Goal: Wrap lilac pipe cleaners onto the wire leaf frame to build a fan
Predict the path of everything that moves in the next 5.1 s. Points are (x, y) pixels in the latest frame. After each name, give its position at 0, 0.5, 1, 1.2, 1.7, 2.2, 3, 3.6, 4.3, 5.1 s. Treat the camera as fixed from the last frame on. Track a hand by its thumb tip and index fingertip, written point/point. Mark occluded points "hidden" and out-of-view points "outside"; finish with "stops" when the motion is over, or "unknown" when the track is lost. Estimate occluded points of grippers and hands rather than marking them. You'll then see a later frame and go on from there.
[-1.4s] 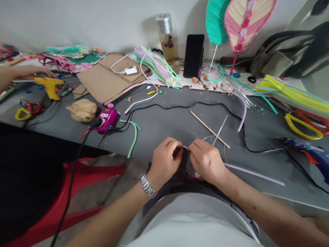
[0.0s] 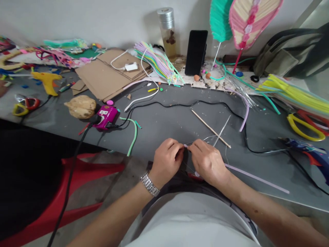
lilac pipe cleaner: (232, 168) (234, 168) (233, 169) (234, 169) (234, 169) (234, 169) (234, 172) (237, 174) (237, 175) (239, 177)

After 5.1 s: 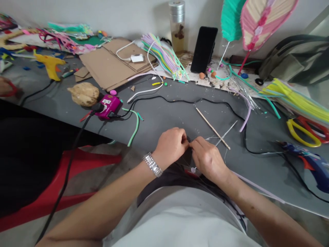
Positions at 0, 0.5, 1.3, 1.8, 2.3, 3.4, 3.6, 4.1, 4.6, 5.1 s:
lilac pipe cleaner: (235, 174) (237, 176) (235, 178) (228, 172) (232, 182) (246, 159) (239, 159) (232, 159) (228, 150) (217, 155)
wire leaf frame: (204, 158) (205, 158) (204, 158) (205, 160) (220, 156) (249, 134) (243, 132) (231, 132) (226, 134) (212, 142)
left hand: (183, 142)/(184, 144) (183, 142)/(184, 144) (183, 141)/(184, 143) (182, 140)/(184, 143) (167, 132)/(170, 133) (251, 124)/(244, 124) (239, 130)/(237, 128) (235, 141)/(229, 131) (234, 145)/(222, 134) (211, 144)/(203, 145)
right hand: (196, 147)/(191, 152) (196, 147)/(189, 150) (196, 148)/(191, 151) (203, 162)/(199, 158) (244, 171)/(239, 177) (305, 136)/(305, 134) (233, 148)/(233, 149) (228, 145)/(226, 144) (226, 147)/(220, 144) (217, 152)/(210, 152)

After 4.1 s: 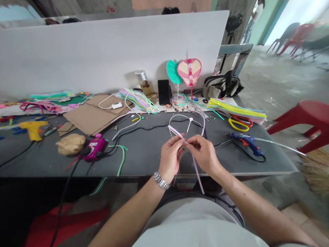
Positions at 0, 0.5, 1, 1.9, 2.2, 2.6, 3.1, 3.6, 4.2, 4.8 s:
lilac pipe cleaner: (191, 152) (187, 147) (184, 154) (175, 162) (175, 163) (175, 161) stops
wire leaf frame: (185, 136) (182, 138) (178, 147) (170, 154) stops
left hand: (186, 139)/(184, 136) (184, 142)/(180, 139) (175, 147)/(173, 151) (154, 152)/(155, 154) (153, 151)/(153, 156) (129, 154)/(145, 144) (124, 154)/(134, 165) (137, 150)/(146, 153) (138, 149)/(141, 159) (154, 152)/(152, 155)
right hand: (187, 145)/(186, 145) (186, 146)/(182, 146) (185, 153)/(180, 154) (172, 160)/(172, 164) stops

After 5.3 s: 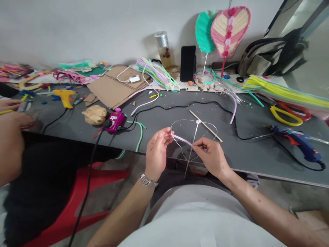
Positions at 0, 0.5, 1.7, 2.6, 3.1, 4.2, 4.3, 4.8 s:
left hand: (162, 132)/(168, 130) (169, 134)/(168, 139) (175, 135)/(173, 136) (190, 143)/(188, 138) (194, 144)/(191, 146) stops

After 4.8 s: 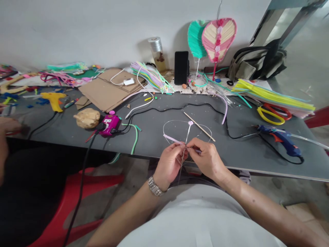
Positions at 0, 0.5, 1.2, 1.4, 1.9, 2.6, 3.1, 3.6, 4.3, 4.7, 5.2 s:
lilac pipe cleaner: (195, 149) (194, 148) (199, 150) (202, 146) (204, 145) (202, 135) (197, 132) (192, 128) (197, 132) (197, 134) (197, 139)
wire leaf frame: (187, 139) (186, 139) (184, 139) (183, 138) (181, 139) (180, 139) (179, 138) (177, 136) (180, 137) stops
left hand: (187, 145)/(185, 147) (187, 146)/(184, 147) (185, 145)/(183, 148) (186, 144)/(183, 148) (184, 143)/(182, 147) (182, 144)/(180, 149) (181, 143)/(179, 148) (179, 140)/(179, 145) (181, 142)/(181, 144) stops
right hand: (191, 149)/(187, 152) (191, 149)/(187, 152) (190, 147)/(187, 151) (194, 143)/(192, 147) (187, 143)/(188, 149) (184, 142)/(186, 147) (181, 141)/(185, 145) (200, 135)/(202, 138) (202, 124)/(201, 129) (186, 139)/(188, 140) (191, 139)/(192, 142)

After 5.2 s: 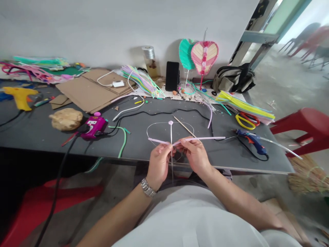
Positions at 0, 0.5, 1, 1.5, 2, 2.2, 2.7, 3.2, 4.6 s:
right hand: (181, 141)/(181, 143) (190, 135)/(191, 137) (189, 136)/(191, 140) (176, 143)/(177, 143) (174, 144)/(177, 146) (174, 144)/(177, 146) (176, 144)/(179, 145) (193, 138)/(196, 141) (192, 134)/(195, 135)

